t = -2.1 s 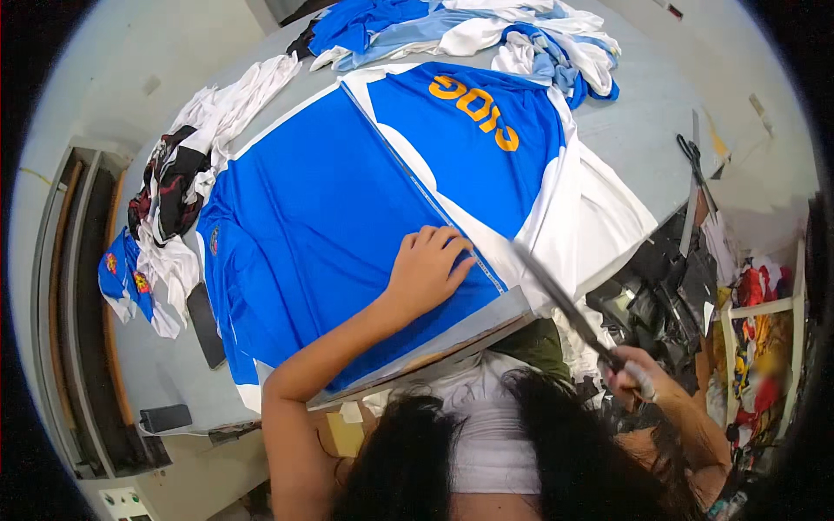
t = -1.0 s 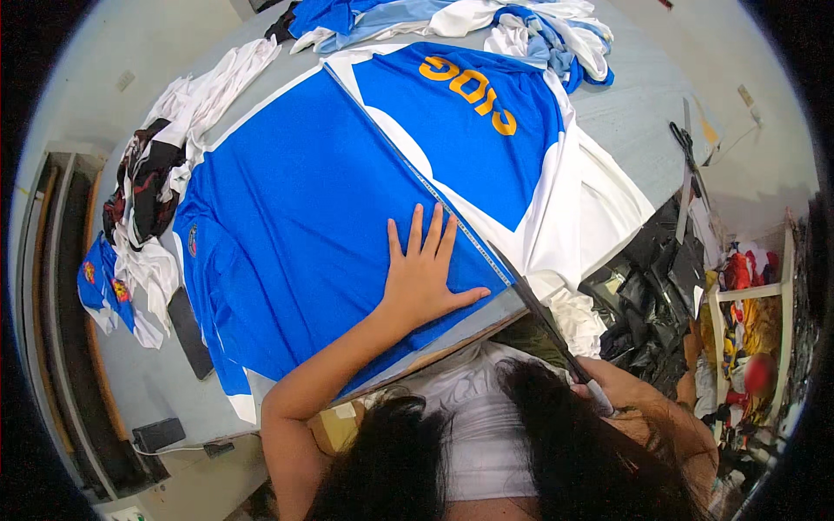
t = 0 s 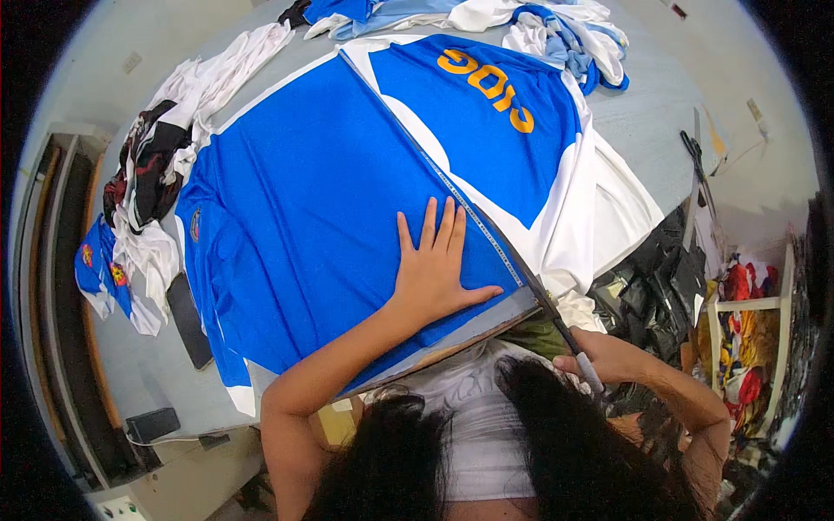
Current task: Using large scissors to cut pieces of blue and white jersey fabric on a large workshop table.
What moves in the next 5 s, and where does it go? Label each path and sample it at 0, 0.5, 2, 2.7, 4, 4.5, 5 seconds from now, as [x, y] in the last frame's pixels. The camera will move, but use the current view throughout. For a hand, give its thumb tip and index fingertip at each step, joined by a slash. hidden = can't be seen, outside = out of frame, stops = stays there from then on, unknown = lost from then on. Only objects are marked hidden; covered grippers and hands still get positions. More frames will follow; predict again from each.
large scissors with wrapped handle: [547, 306] [538, 293] [516, 254] [498, 226] [445, 167] [428, 143] [415, 135]
blue jersey body panel with round badge: [327, 219] [324, 221] [325, 222] [324, 224] hidden [308, 227] [330, 222]
right hand: [556, 363]/[557, 345] [551, 355]/[563, 345] [523, 303]/[550, 313] [501, 270]/[541, 288] [447, 198]/[488, 221] [430, 173]/[463, 194] [413, 155]/[455, 186]

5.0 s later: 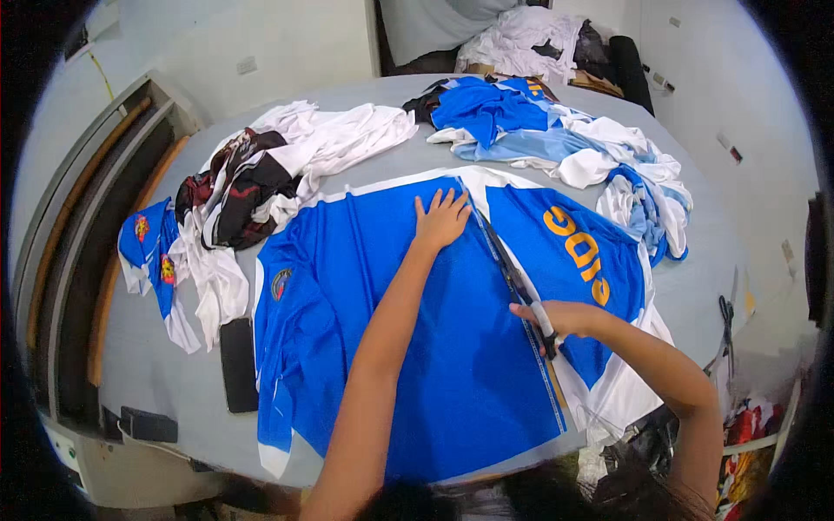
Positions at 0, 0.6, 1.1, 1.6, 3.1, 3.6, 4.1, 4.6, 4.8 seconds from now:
large scissors with wrapped handle: [517, 284] [516, 274] [506, 261] [493, 240] [629, 318] [650, 285] [680, 332] stops
blue jersey body panel with round badge: [404, 326] hidden hidden [406, 324] [393, 326] [388, 323] [410, 325] [448, 360] [440, 373]
blue and white fabric piece with orange lettering: [576, 274] [576, 274] [576, 274] [576, 274] [612, 276] [648, 299] [667, 315] stops
right hand: [512, 302]/[535, 336] [510, 293]/[532, 326] [497, 283]/[517, 310] [489, 261]/[509, 289] [623, 343]/[629, 354] [647, 291]/[652, 295] [610, 298]/[613, 286] [568, 276]/[575, 267] [609, 333]/[615, 329]

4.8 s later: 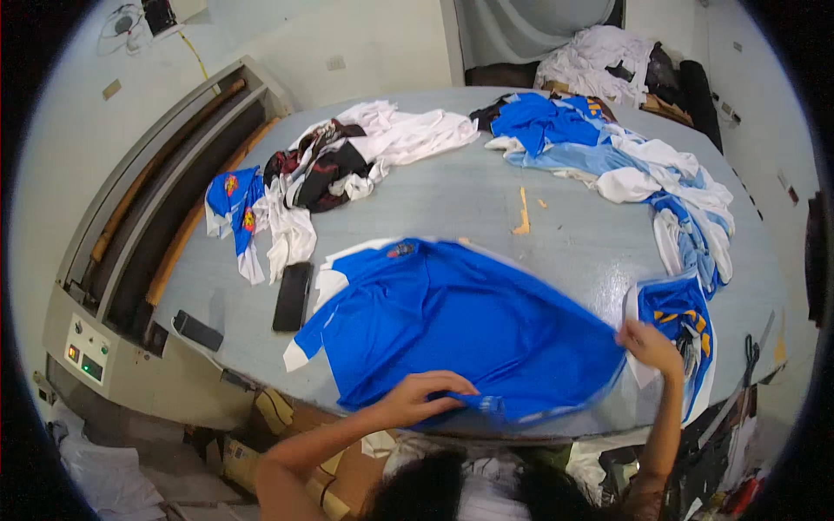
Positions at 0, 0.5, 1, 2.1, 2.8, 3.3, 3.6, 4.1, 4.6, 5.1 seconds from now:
large scissors with wrapped handle: [687, 345] [687, 345] [687, 345] [694, 349] [644, 468] [574, 476] [569, 470] [573, 474] [578, 440] [577, 435]
blue jersey body panel with round badge: [456, 332] [488, 345] [485, 90] [493, 256] [491, 271] [481, 274] [482, 274] [483, 272] [480, 273] [476, 273]
left hand: [457, 410]/[469, 403] [408, 237]/[410, 238] [220, 34]/[243, 26] [511, 361]/[529, 340] [548, 374]/[567, 356] [551, 396]/[573, 369] unknown
right hand: [625, 344]/[632, 341] [600, 275]/[597, 276] [774, 124]/[762, 108] [684, 355]/[698, 349] [636, 515]/[617, 518] outside/[557, 515] outside/[553, 505] [544, 518]/[554, 515] [553, 491]/[560, 495] [556, 479]/[566, 489]

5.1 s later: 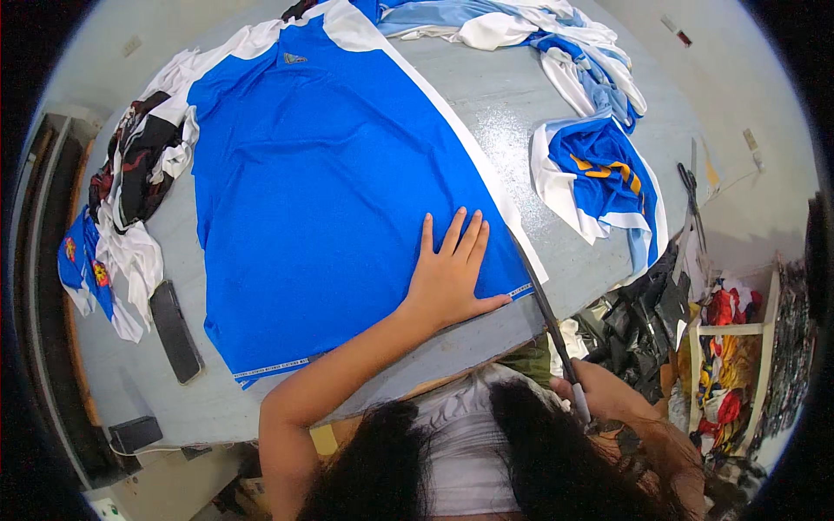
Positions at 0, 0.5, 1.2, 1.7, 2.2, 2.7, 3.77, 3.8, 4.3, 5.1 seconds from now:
large scissors with wrapped handle: [553, 326] [547, 306] [536, 274] [528, 245] [512, 218] [502, 196] [468, 139] [464, 136] [465, 117] [434, 91]
blue jersey body panel with round badge: [339, 193] [340, 194] [337, 196] [334, 198] [329, 193] [327, 193] hidden hidden [330, 175] [322, 173]
right hand: [554, 379]/[564, 377] [546, 357]/[564, 359] [531, 316]/[556, 326] [527, 287]/[558, 309] [515, 258]/[549, 294] [510, 238]/[531, 258] [466, 169]/[501, 201] [463, 165]/[499, 198] [465, 171]/[465, 159] [427, 110]/[456, 132]

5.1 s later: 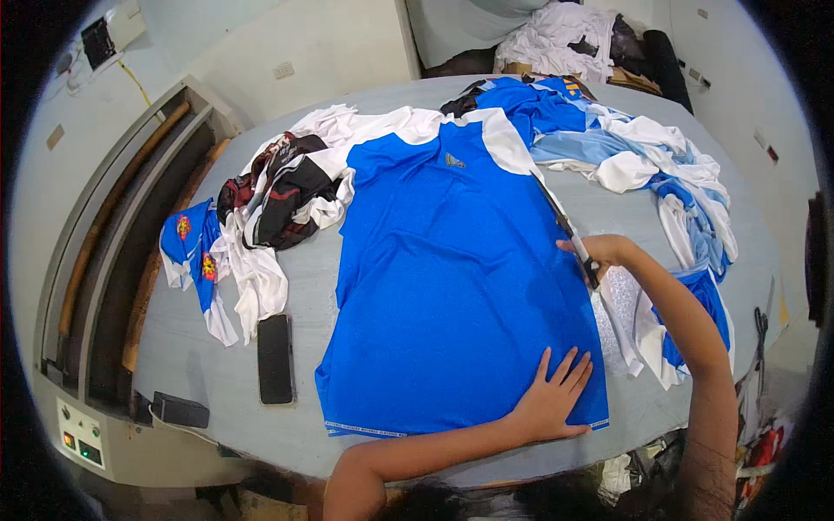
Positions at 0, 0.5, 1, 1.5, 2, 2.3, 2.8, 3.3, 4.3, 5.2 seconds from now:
large scissors with wrapped handle: [567, 228] [559, 213] [630, 357] [635, 447] [614, 460] [608, 465] [612, 468] [628, 447] [635, 416] [628, 425]
blue jersey body panel with round badge: [461, 280] [457, 278] [434, 318] [441, 320] [431, 332] [434, 350] [452, 343] [468, 341] hidden hidden
right hand: [558, 245]/[576, 269] [546, 229]/[568, 250] [633, 400]/[644, 405] [631, 495]/[640, 480] [612, 506]/[623, 498] [622, 514]/[635, 499] outside/[621, 510] [631, 492]/[638, 480] [649, 455]/[657, 448] [636, 467]/[649, 465]

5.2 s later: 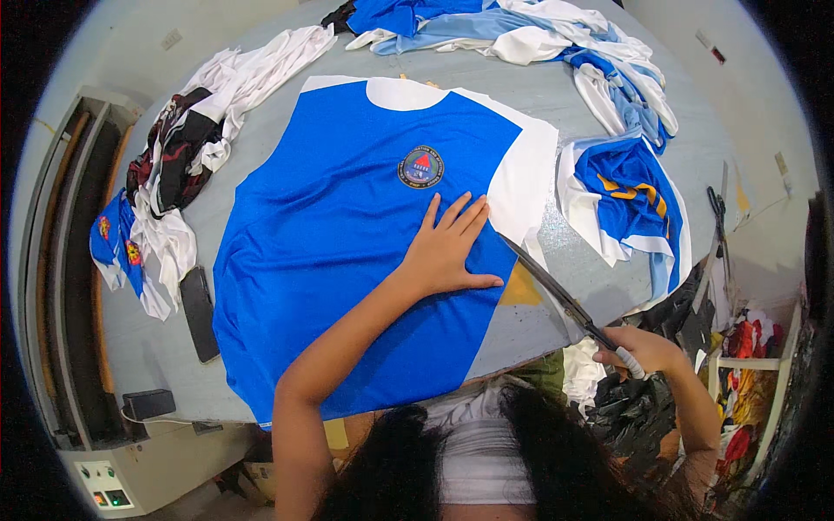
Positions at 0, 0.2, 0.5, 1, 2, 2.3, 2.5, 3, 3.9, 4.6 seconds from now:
large scissors with wrapped handle: [576, 310] [573, 313] [572, 316] [548, 297] [539, 301] [537, 305] [541, 305] [554, 285] [527, 274] [509, 262]
blue jersey body panel with round badge: hidden hidden [366, 245] [363, 244] [360, 247] [360, 248] [366, 247] [363, 263] [358, 261] hidden
right hand: [595, 359]/[612, 355] [593, 363]/[608, 361] [587, 367]/[603, 363] [552, 346]/[573, 352] [540, 352]/[559, 361] [537, 352]/[555, 364] [538, 354]/[554, 364] [562, 334]/[579, 347] [534, 323]/[553, 335] [509, 307]/[533, 319]

